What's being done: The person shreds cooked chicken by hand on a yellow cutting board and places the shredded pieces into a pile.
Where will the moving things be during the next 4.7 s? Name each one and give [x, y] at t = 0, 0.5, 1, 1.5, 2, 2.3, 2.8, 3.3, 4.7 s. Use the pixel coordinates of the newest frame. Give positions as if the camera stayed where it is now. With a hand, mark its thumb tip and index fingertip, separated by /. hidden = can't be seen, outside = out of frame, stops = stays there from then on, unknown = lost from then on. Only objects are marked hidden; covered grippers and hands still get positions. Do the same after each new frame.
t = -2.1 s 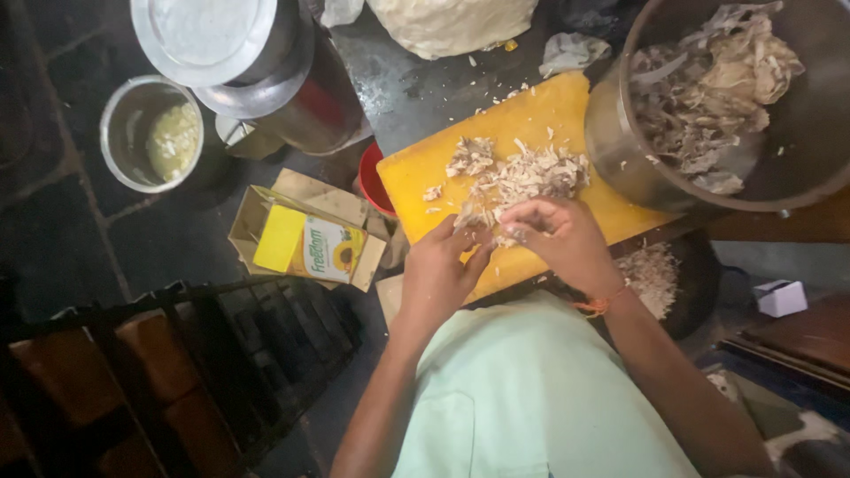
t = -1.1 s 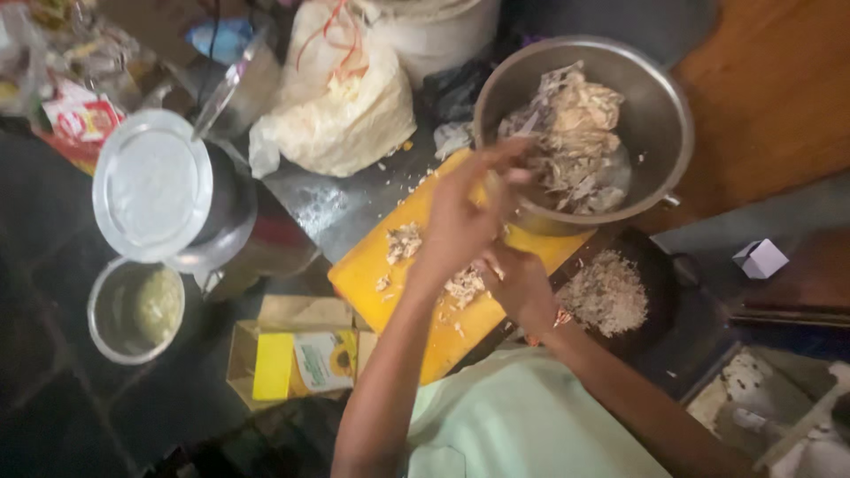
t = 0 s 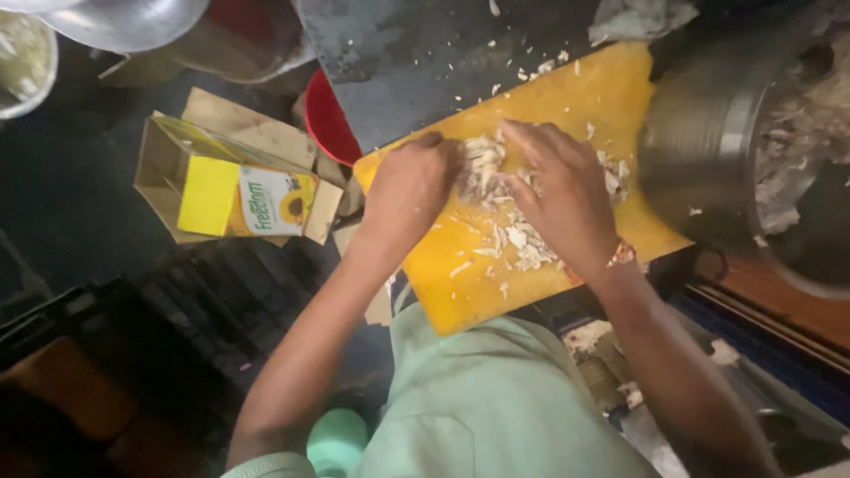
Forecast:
cooked chicken chunk: [481, 165] [494, 205] [468, 219] [465, 205] [426, 197] [447, 194] [478, 216] [443, 202] [455, 232]
left hand: [454, 168]/[451, 164] [472, 226]/[468, 207] [457, 236]/[449, 219] [445, 228]/[436, 205] [415, 227]/[416, 207] [429, 224]/[427, 203] [460, 231]/[466, 214] [446, 217]/[450, 199] [451, 247]/[441, 243]
right hand: [504, 180]/[506, 125] [491, 210]/[494, 162] [487, 206]/[464, 195] [484, 191]/[477, 181] [526, 197]/[510, 191] [525, 198]/[531, 183] [500, 223]/[485, 205] [525, 186]/[511, 177] [520, 208]/[502, 189]

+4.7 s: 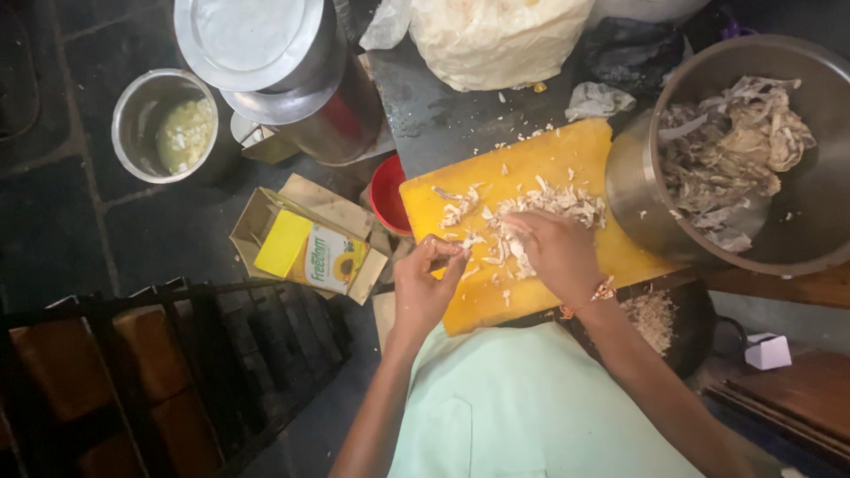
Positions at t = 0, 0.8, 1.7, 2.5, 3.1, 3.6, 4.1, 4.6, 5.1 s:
cooked chicken chunk: [469, 243] hidden hidden [438, 222] [409, 235] [385, 245] [412, 247] [424, 251] [405, 244]
left hand: [465, 254]/[458, 252] [457, 236]/[460, 238] [441, 198]/[437, 193] [417, 246]/[416, 239] [395, 260]/[393, 251] [375, 272]/[374, 266] [407, 272]/[407, 268] [418, 276]/[415, 270] [399, 272]/[396, 267]
right hand: [519, 231]/[505, 215] [518, 261]/[517, 254] [518, 267]/[506, 236] [527, 248]/[521, 234] [479, 256]/[479, 254] [447, 272]/[438, 264] [431, 281]/[434, 278] [429, 278]/[434, 273] [480, 275]/[472, 261]

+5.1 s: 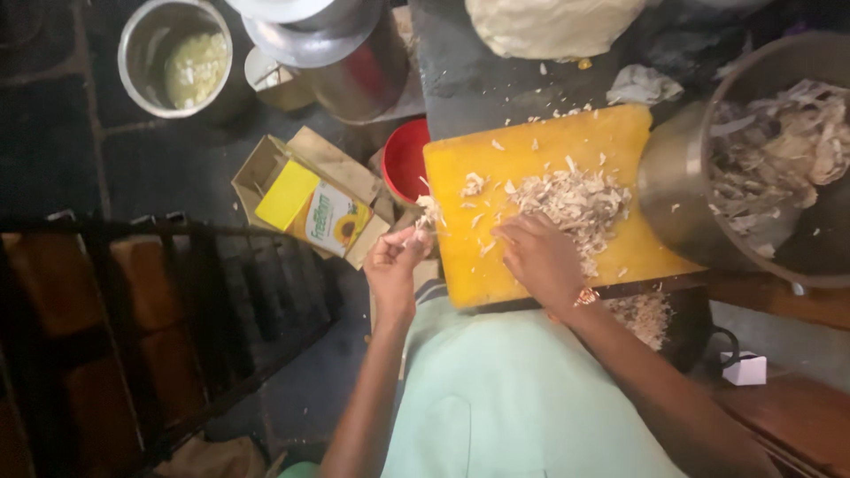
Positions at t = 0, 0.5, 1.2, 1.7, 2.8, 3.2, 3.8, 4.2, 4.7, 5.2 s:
cooked chicken chunk: [428, 210] [500, 235] [564, 231] [542, 231] [567, 205] [567, 228] [560, 225] [556, 224] [564, 220] [555, 239]
left hand: [418, 237]/[415, 232] [500, 240]/[497, 233] [547, 235]/[547, 228] [540, 237]/[526, 230] [552, 220]/[553, 234] [558, 237]/[561, 231] [528, 234]/[541, 213] [532, 246]/[554, 229] [545, 234]/[554, 238] [527, 248]/[525, 256]
right hand: [502, 252]/[497, 236] [584, 253]/[577, 246] [582, 234]/[572, 214] [581, 231]/[574, 226] [559, 225]/[574, 186] [592, 217]/[584, 193] [567, 237]/[578, 204] [576, 220]/[566, 205] [562, 235]/[563, 211] [561, 235]/[557, 215]

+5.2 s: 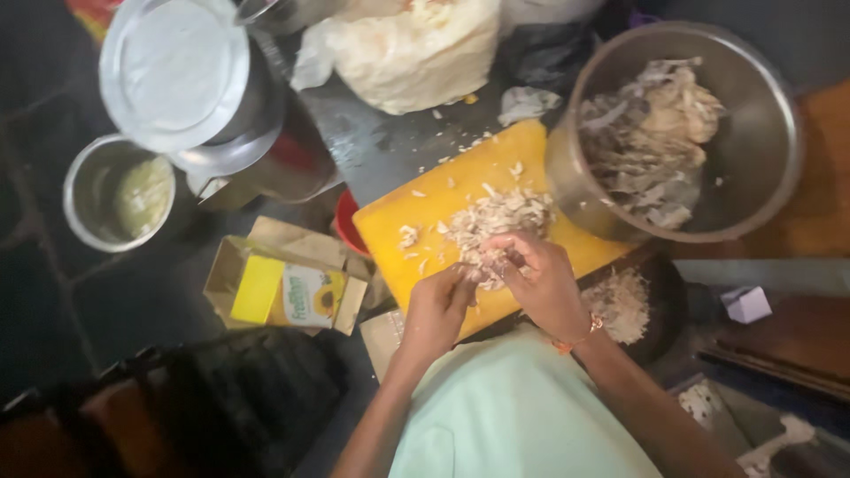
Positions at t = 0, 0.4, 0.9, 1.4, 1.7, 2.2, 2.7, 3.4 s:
cooked chicken chunk: [494, 263] [780, 160] hidden hidden hidden hidden hidden hidden
left hand: [473, 278]/[476, 285] [449, 252]/[456, 258] [410, 259]/[409, 251] [369, 230]/[389, 211] [411, 255]/[410, 238] [437, 231]/[429, 225] [442, 252]/[431, 243] [495, 247]/[495, 209]
right hand: [496, 259]/[488, 243] [744, 171]/[782, 162] [598, 263]/[599, 253] [494, 282]/[497, 260] [528, 341]/[531, 315] outside/[649, 458] [643, 406]/[649, 382] [636, 338]/[644, 324]

